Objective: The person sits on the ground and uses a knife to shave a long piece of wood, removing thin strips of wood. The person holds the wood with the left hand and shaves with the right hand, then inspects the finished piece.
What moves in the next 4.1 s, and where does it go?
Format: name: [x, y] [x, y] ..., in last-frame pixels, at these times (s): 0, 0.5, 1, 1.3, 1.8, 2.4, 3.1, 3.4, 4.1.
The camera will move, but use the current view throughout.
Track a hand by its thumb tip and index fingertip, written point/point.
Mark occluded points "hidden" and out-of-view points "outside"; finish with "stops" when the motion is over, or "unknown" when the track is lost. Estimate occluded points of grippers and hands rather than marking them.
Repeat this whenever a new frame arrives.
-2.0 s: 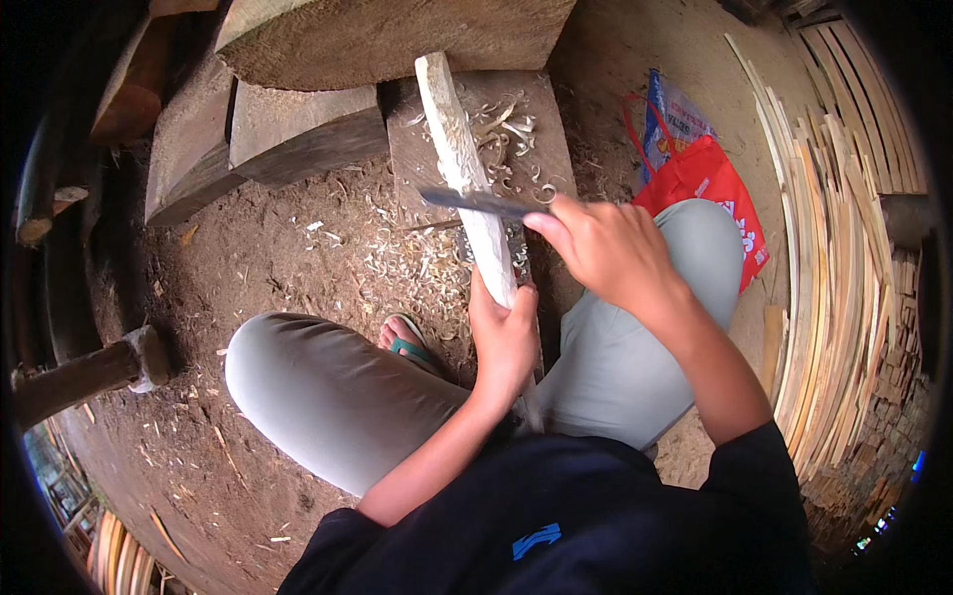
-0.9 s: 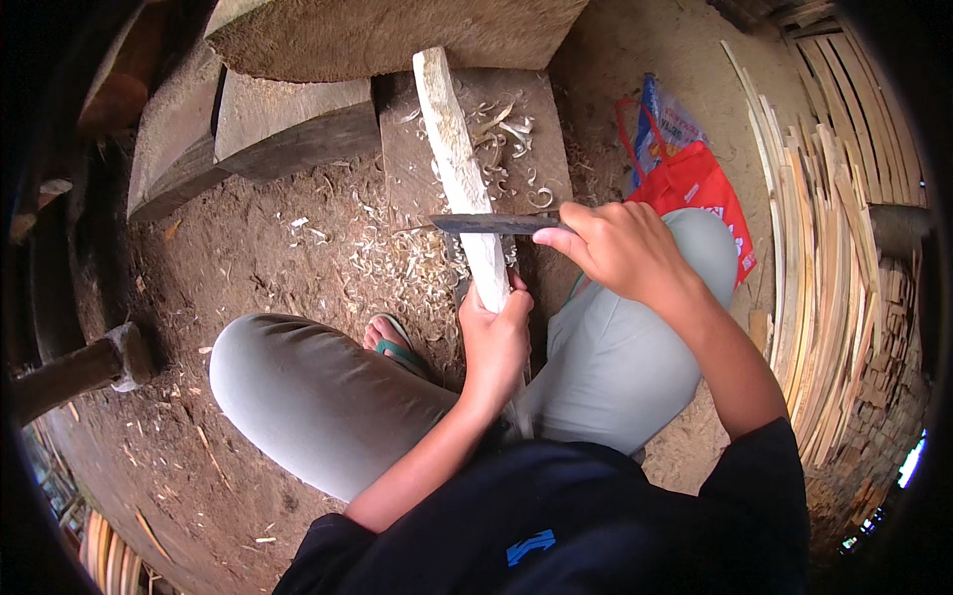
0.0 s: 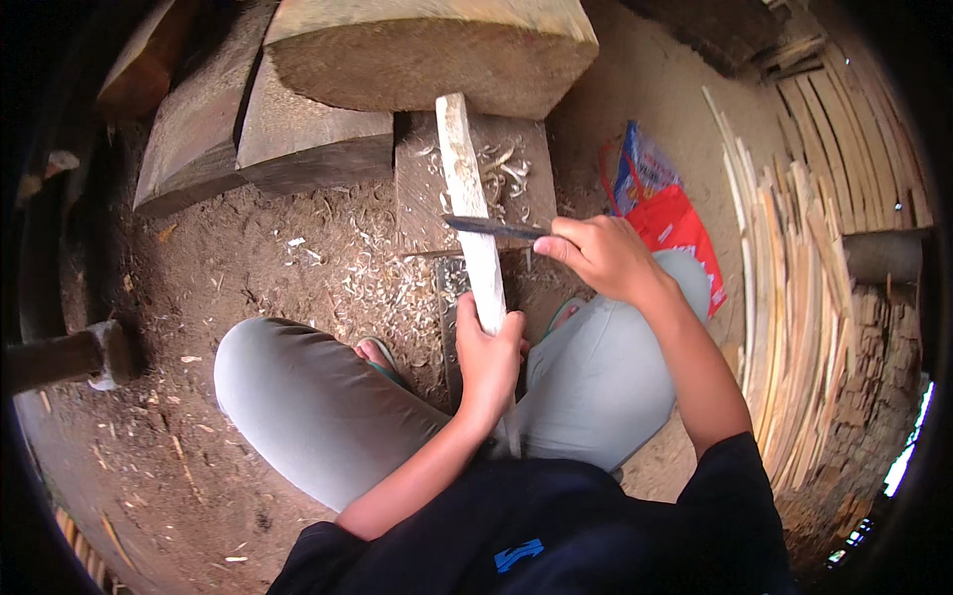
long tapered pale wooden stick: [482, 265] [486, 256] [502, 262] stops
steel-bladed carving knife: [526, 232] [536, 254] [525, 258] [512, 241] [502, 245] [514, 250] [526, 252] [514, 246] [505, 244]
left hand: [515, 317]/[499, 301] [468, 293]/[460, 275] [450, 257]/[471, 276] [441, 236]/[460, 254] [428, 243]/[448, 262] [445, 245]/[468, 258] [460, 241]/[478, 263] [450, 236]/[475, 253] [439, 238]/[462, 255]
right hand: [539, 246]/[572, 252] [551, 260]/[588, 255] [543, 266]/[584, 261] [529, 252]/[575, 249] [522, 254]/[566, 253] [536, 255]/[578, 259] [546, 254]/[589, 266] [541, 250]/[585, 259] [527, 252]/[567, 260]

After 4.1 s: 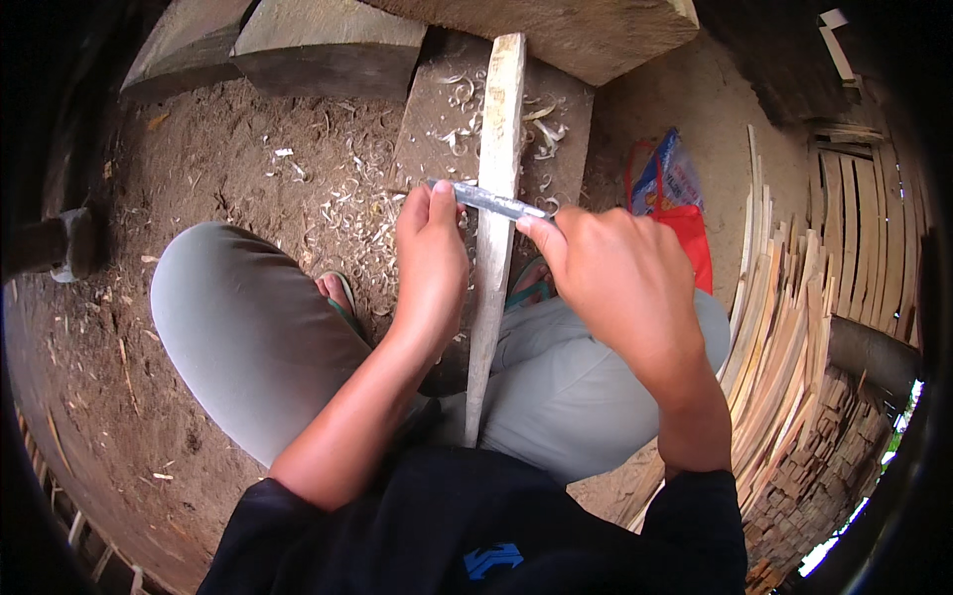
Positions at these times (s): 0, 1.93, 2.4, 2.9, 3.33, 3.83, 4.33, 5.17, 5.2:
steel-bladed carving knife: [517, 210] [549, 204] [557, 220] [560, 208] [552, 198] [572, 208] [552, 189] [569, 209] [567, 214]
left hand: [441, 182]/[461, 209] [473, 188]/[483, 216] [483, 202]/[488, 232] [476, 181]/[494, 213] [468, 173]/[486, 206] [488, 181]/[501, 209] [471, 161]/[488, 190] [488, 188]/[501, 221] [489, 194]/[502, 222]
right hand: [541, 227]/[581, 250] [572, 228]/[604, 237] [583, 236]/[616, 245] [581, 225]/[618, 239] [578, 216]/[614, 235] [598, 220]/[628, 243] [580, 205]/[619, 226] [594, 224]/[632, 247] [591, 229]/[629, 250]

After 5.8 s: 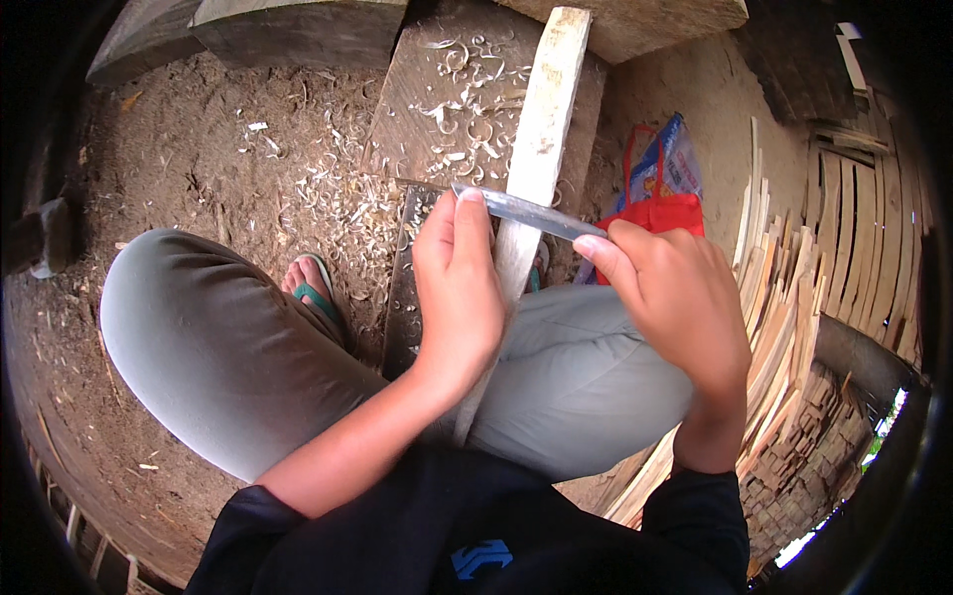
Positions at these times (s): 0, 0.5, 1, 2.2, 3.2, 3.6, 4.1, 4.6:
steel-bladed carving knife: [561, 225] [571, 234] [552, 219] [566, 240] [559, 227] [536, 207] [570, 220] [565, 234]
left hand: [473, 190]/[490, 229] [483, 203]/[496, 245] [466, 190]/[485, 223] [483, 211]/[498, 248] [477, 203]/[492, 231] [442, 172]/[464, 203] [482, 183]/[497, 210] [472, 218]/[490, 251]
right hand: [588, 245]/[629, 268] [598, 251]/[633, 272] [574, 240]/[615, 250] [590, 255]/[625, 278] [582, 245]/[617, 266] [560, 228]/[592, 244] [592, 234]/[623, 259] [585, 255]/[624, 267]

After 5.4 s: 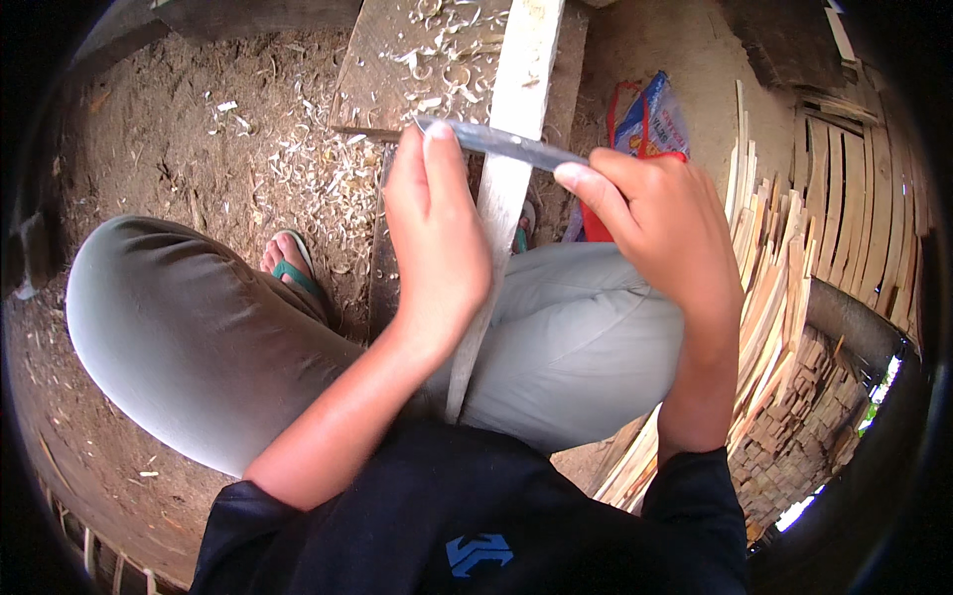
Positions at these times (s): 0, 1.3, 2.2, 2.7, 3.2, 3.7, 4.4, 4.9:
long tapered pale wooden stick: [505, 181] [505, 181] [505, 181] [505, 181] [505, 181] [513, 160] [531, 177] [544, 192]
steel-bladed carving knife: [542, 156] [547, 150] [539, 129] [555, 101] [557, 71] [613, 55] [613, 91] [590, 163]
left hand: [439, 120]/[464, 154] [449, 126]/[469, 169] [438, 98]/[460, 145] [453, 64]/[467, 113] [447, 44]/[466, 91] [509, 178]/[465, 133] [541, 206]/[503, 137] [490, 129]/[496, 173]
right hand: [572, 171]/[614, 200] [574, 163]/[599, 186] [573, 143]/[599, 172] [585, 119]/[609, 152] [592, 82]/[628, 116] [646, 83]/[661, 126] [645, 119]/[665, 160] [618, 179]/[629, 198]

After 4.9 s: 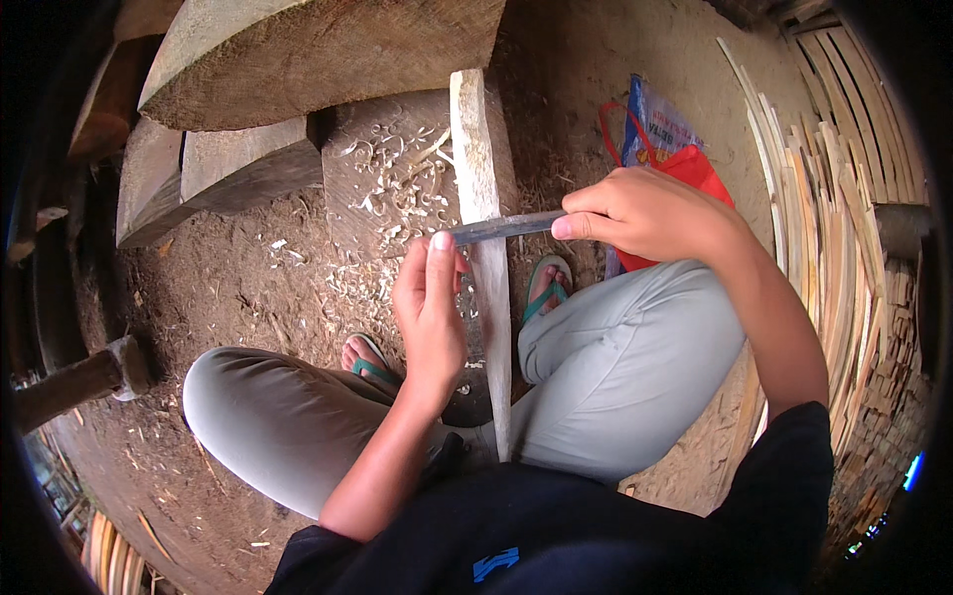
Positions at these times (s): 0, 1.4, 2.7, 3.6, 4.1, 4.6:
steel-bladed carving knife: [539, 222] [536, 225] [539, 228] [538, 221] [514, 203] [508, 186]
left hand: [434, 236]/[459, 264] [458, 200]/[480, 227] [459, 196]/[481, 217] [458, 201]/[479, 230] [432, 189]/[462, 219] [427, 173]/[459, 206]
right hand: [558, 228]/[596, 233] [553, 237]/[599, 254] [547, 239]/[589, 258] [552, 225]/[599, 238] [534, 211]/[583, 223] [528, 198]/[579, 211]

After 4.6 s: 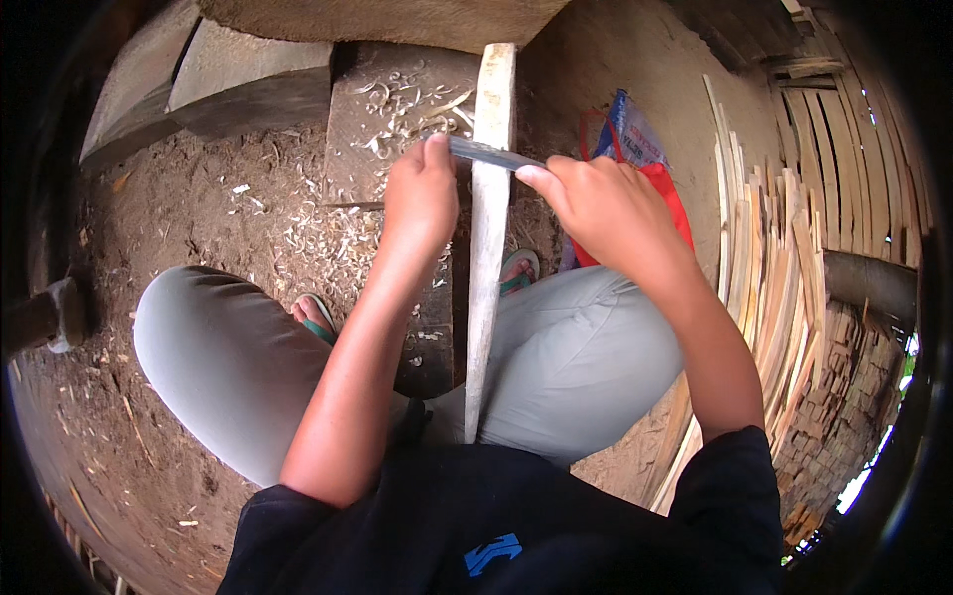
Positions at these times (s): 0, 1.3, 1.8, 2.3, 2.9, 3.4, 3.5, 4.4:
steel-bladed carving knife: [514, 161] [527, 171] [514, 150] [518, 152] [549, 114] [548, 126] [543, 143] [516, 192]
left hand: [435, 133]/[455, 172] [448, 144]/[467, 182] [433, 130]/[455, 166] [442, 131]/[460, 170] [496, 228]/[465, 208] [510, 243]/[490, 212] [508, 241]/[490, 210] [445, 149]/[456, 184]
right hand: [534, 173]/[572, 196] [548, 179]/[581, 199] [531, 164]/[566, 179] [539, 163]/[568, 187] [566, 126]/[594, 162] [567, 142]/[593, 177] [562, 157]/[590, 188] [530, 208]/[555, 229]

